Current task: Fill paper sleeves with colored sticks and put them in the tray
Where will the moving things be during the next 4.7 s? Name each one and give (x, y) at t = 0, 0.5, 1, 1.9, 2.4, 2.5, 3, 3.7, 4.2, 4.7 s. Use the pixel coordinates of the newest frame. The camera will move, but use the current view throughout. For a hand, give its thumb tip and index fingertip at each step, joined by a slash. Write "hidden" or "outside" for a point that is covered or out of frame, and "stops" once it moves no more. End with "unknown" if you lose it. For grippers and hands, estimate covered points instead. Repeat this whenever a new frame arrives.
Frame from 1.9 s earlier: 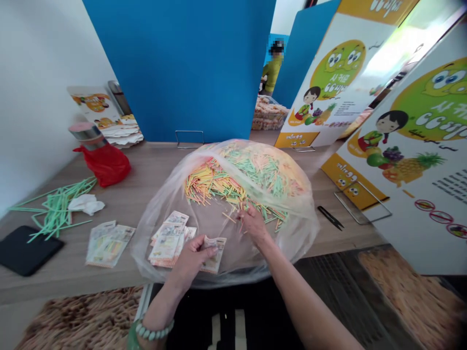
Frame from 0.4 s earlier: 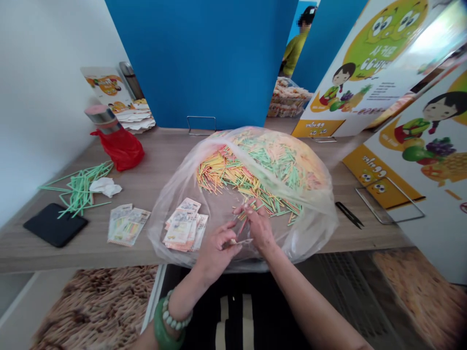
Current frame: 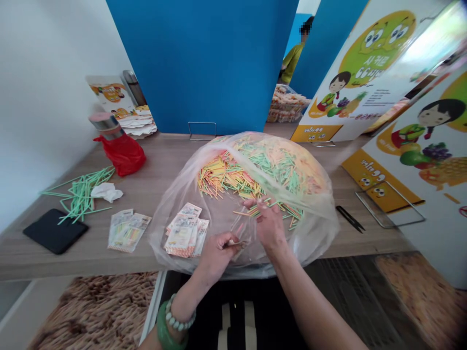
printed paper sleeve: (237, 246) (229, 235) (225, 239) (229, 236) (230, 235) (230, 234) (221, 230) (158, 250) (135, 225) (130, 228)
bunch of colored sticks: (259, 208) (246, 216) (243, 219) (240, 214) (230, 227) (228, 227) (218, 231) (147, 258) (131, 228) (131, 231)
left hand: (241, 245)/(237, 250) (230, 237)/(227, 238) (226, 232)/(230, 229) (229, 235)/(223, 244) (234, 236)/(228, 245) (235, 234)/(233, 242) (215, 229)/(225, 225) (152, 235)/(158, 236) (130, 218)/(133, 219) (168, 227)/(170, 216)
right hand: (255, 206)/(256, 207) (238, 218)/(237, 216) (240, 220)/(239, 223) (245, 200)/(246, 204) (229, 220)/(229, 224) (227, 221)/(226, 224) (228, 227)/(224, 218) (171, 249)/(170, 250) (192, 228)/(198, 215) (199, 218)/(197, 225)

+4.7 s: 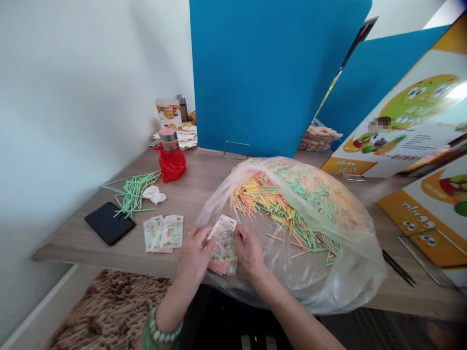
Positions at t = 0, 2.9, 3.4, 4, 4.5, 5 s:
printed paper sleeve: (223, 236) (245, 244) (274, 250) (265, 250) (248, 254) (256, 252)
bunch of colored sticks: hidden (248, 212) hidden hidden (275, 243) (270, 244)
left hand: (212, 237)/(213, 226) (243, 247)/(246, 250) (276, 249)/(282, 244) (271, 245)/(270, 237) (259, 251)/(253, 243) (264, 250)/(262, 248)
right hand: (238, 234)/(235, 240) (250, 213)/(249, 216) unknown

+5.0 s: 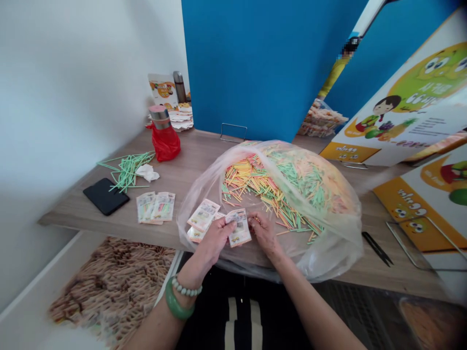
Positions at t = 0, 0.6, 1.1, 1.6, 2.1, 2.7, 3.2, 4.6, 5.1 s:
printed paper sleeve: (238, 227) (240, 228) (245, 227) (241, 223) (242, 227) (246, 230) (243, 228) (244, 216) (162, 205)
bunch of colored sticks: (253, 222) (271, 219) (270, 214) (275, 214) (256, 213) (261, 215) (257, 218) (245, 219) (162, 207)
left hand: (243, 224)/(243, 224) (245, 224)/(242, 228) (245, 222)/(244, 229) (243, 227)/(234, 233) (251, 234)/(239, 239) (250, 238)/(239, 242) (249, 233)/(240, 240) (246, 216)/(247, 215) (162, 200)/(164, 205)
right hand: (251, 220)/(248, 222) (269, 206)/(268, 208) (274, 201)/(272, 205) (274, 201)/(273, 206) (262, 201)/(259, 206) (268, 201)/(264, 206) (262, 208)/(259, 215) (248, 220)/(249, 225) (252, 229)/(255, 228)

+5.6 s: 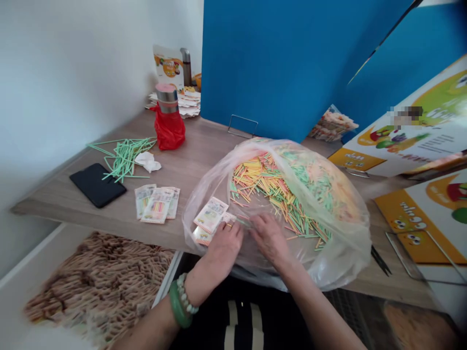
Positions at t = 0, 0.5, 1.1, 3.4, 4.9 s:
left hand: (238, 237)/(242, 235) (234, 231)/(237, 228) (236, 223)/(239, 224) (251, 236)/(257, 230) unknown
right hand: (253, 227)/(251, 225) (238, 201)/(238, 195) (235, 189)/(236, 186) unknown

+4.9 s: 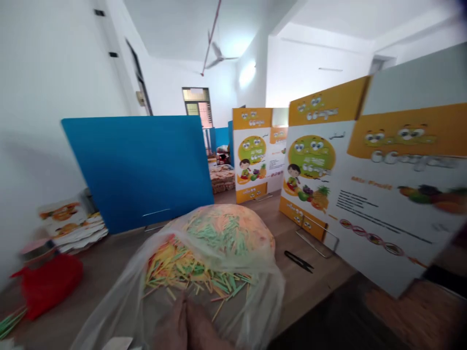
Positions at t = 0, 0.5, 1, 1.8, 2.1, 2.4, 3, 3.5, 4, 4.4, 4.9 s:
bunch of colored sticks: hidden hidden hidden (209, 292) (205, 287) outside outside outside (146, 331) (146, 331) (145, 341)

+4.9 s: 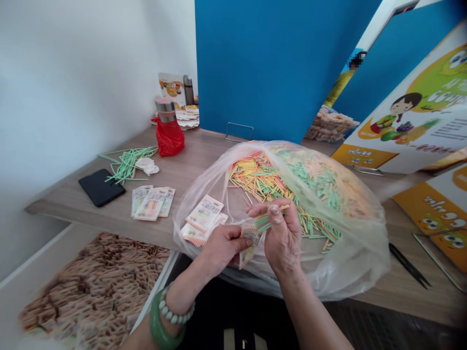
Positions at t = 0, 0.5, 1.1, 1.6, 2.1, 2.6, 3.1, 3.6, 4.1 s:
printed paper sleeve: (248, 243) (249, 240) (255, 237) (252, 238) (247, 233) (248, 207) (242, 212) (165, 203) (149, 198)
bunch of colored sticks: (267, 218) (254, 224) (262, 224) (262, 228) (252, 227) (248, 209) (243, 214) (166, 205) (149, 200)
left hand: (259, 240)/(250, 248) (257, 237)/(243, 248) (266, 238)/(264, 237) (259, 234)/(260, 234) (250, 221)/(248, 212) (245, 200)/(241, 205) (247, 222)/(245, 209) (175, 200)/(177, 208) (153, 193)/(154, 191)
right hand: (274, 205)/(270, 210) (255, 210)/(248, 218) (268, 210)/(263, 220) (272, 209)/(265, 220) (258, 207)/(250, 207) (257, 199)/(250, 191) (251, 220)/(249, 219) (210, 234)/(207, 237) (198, 227)/(202, 226)

